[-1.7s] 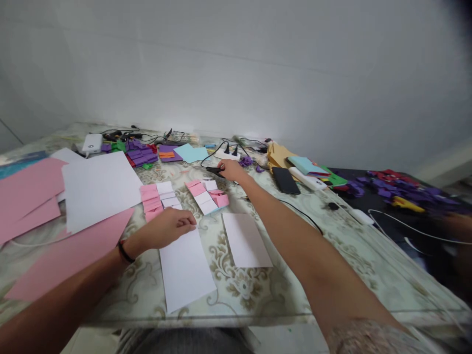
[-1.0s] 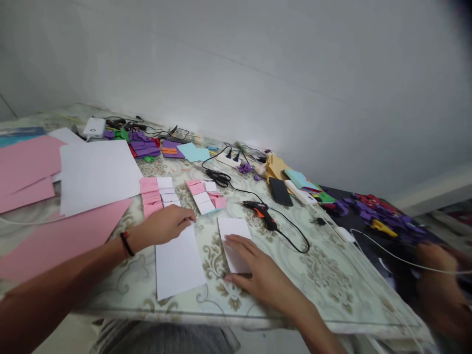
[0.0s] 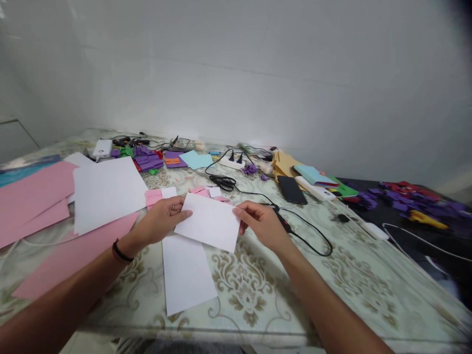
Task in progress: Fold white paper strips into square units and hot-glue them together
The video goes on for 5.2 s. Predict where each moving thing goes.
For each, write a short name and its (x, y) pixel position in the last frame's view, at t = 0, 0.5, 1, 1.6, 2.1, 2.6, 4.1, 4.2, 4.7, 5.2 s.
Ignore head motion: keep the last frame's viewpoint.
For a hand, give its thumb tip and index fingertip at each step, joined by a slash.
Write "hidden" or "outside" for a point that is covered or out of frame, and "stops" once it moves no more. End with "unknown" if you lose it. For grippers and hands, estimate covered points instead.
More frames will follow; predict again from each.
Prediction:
white paper strip: (209, 222) (160, 161) (209, 248) (212, 257) (206, 244) (209, 230) (218, 203) (223, 181) (240, 146) (249, 152)
left hand: (194, 211)/(189, 216) (150, 174)/(142, 169) (195, 216)/(196, 215) (201, 224)/(202, 223) (201, 221)/(202, 223) (197, 215)/(195, 220) (213, 191)/(211, 200) (223, 177)/(219, 182) (223, 134)/(208, 167) (229, 139)/(228, 114)
right hand: (233, 209)/(234, 216) (196, 295)/(182, 274) (225, 231)/(221, 219) (217, 270)/(206, 263) (217, 264)/(210, 259) (223, 242)/(220, 234) (216, 212)/(220, 210) (222, 189)/(225, 187) (245, 131)/(229, 131) (246, 142)/(231, 137)

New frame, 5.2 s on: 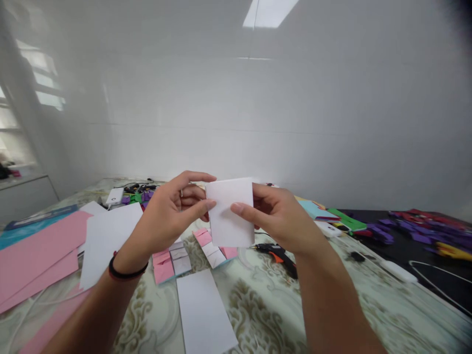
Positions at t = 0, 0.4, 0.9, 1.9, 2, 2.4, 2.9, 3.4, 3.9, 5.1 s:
white paper strip: (232, 211) (233, 211) (225, 205) (215, 189) (219, 191) (231, 215) (229, 219) (229, 222) (229, 225) (239, 223)
left hand: (217, 202)/(216, 184) (219, 202)/(218, 184) (212, 196)/(208, 175) (211, 196)/(194, 161) (212, 197)/(198, 165) (219, 202)/(216, 203) (216, 203)/(211, 210) (217, 204)/(210, 213) (215, 201)/(219, 195) (223, 213)/(228, 208)
right hand: (229, 204)/(221, 197) (231, 201)/(227, 196) (227, 208)/(221, 209) (231, 223)/(228, 183) (232, 212)/(224, 197) (237, 201)/(241, 207) (236, 200)/(239, 209) (236, 202)/(240, 214) (235, 202)/(237, 208) (249, 182)/(246, 197)

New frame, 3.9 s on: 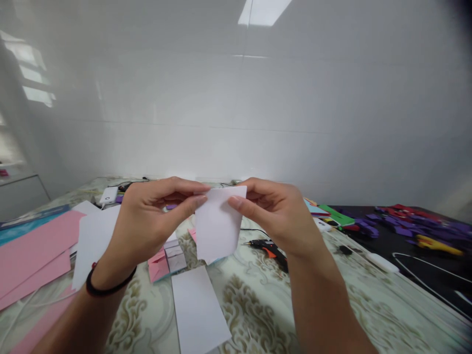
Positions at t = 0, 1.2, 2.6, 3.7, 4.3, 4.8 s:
white paper strip: (220, 221) (230, 219) (213, 192) (201, 205) (203, 233) (191, 226)
left hand: (206, 198)/(209, 192) (214, 210)/(219, 205) (199, 193)/(200, 190) (199, 196)/(197, 186) (207, 208)/(206, 216) (187, 192)/(186, 204)
right hand: (226, 198)/(228, 205) (239, 179)/(237, 194) (220, 191)/(234, 210) (213, 210)/(226, 217) (207, 217)/(209, 226) (228, 227)/(241, 238)

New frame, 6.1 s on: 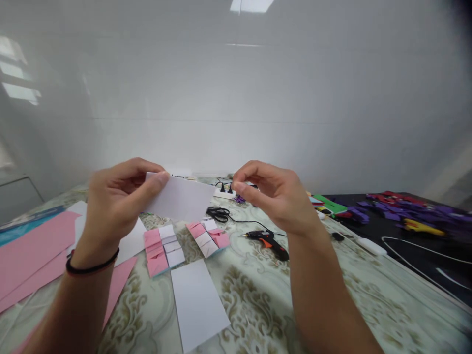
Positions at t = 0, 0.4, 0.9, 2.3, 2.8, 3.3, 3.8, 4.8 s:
white paper strip: (181, 198) (202, 212) (212, 209) (189, 196) (194, 201) (202, 199) (209, 201) (180, 196)
left hand: (167, 175)/(168, 182) (201, 198)/(203, 203) (184, 194)/(183, 200) (180, 177)/(182, 171) (185, 183)/(191, 185) (199, 195)/(196, 201) (202, 200)/(200, 208) (162, 169)/(164, 176)
right hand: (230, 186)/(233, 189) (209, 200)/(211, 204) (225, 197)/(226, 202) (222, 199)/(199, 191) (216, 200)/(203, 195) (210, 192)/(214, 194) (215, 186)/(219, 193) (225, 193)/(228, 197)

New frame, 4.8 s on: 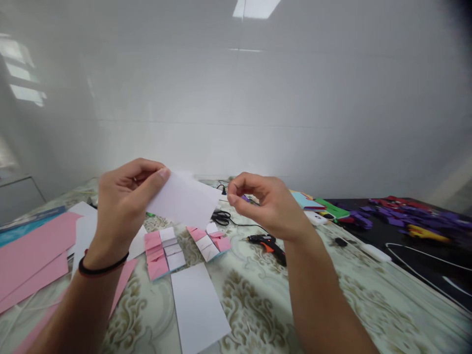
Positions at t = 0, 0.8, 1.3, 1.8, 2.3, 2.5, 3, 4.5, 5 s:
white paper strip: (184, 200) (198, 213) (200, 204) (209, 224) (216, 219) (208, 218) (199, 220) (218, 182) (217, 186)
left hand: (167, 172)/(168, 179) (195, 194)/(197, 202) (195, 185)/(193, 193) (206, 209)/(207, 214) (187, 212)/(189, 216) (189, 204)/(188, 206) (194, 208)/(191, 217) (217, 212)/(211, 175) (204, 206)/(211, 175)
right hand: (228, 197)/(232, 201) (220, 203)/(220, 206) (215, 190)/(216, 190) (214, 206)/(213, 209) (227, 206)/(225, 207) (224, 206)/(222, 208) (227, 206)/(227, 209) (210, 198)/(215, 182) (207, 206)/(210, 186)

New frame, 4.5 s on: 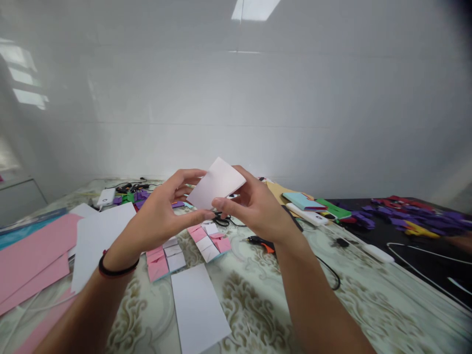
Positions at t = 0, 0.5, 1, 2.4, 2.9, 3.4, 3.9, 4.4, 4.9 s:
white paper strip: (216, 184) (215, 188) (204, 181) (206, 201) (211, 201) (205, 197) (206, 216) (207, 221) (208, 228)
left hand: (216, 214)/(209, 177) (203, 207)/(209, 176) (188, 183)/(190, 188) (188, 192)/(199, 189) (207, 204)/(209, 213) (203, 197)/(203, 203) (203, 197)/(201, 198) (200, 192)/(200, 181) (200, 194)/(200, 183)
right hand: (209, 200)/(213, 183) (205, 207)/(208, 187) (218, 192)/(215, 177) (215, 201)/(217, 210) (208, 201)/(220, 207) (214, 188)/(220, 195) (210, 197)/(219, 204) (210, 199)/(219, 206) (213, 192)/(219, 201)

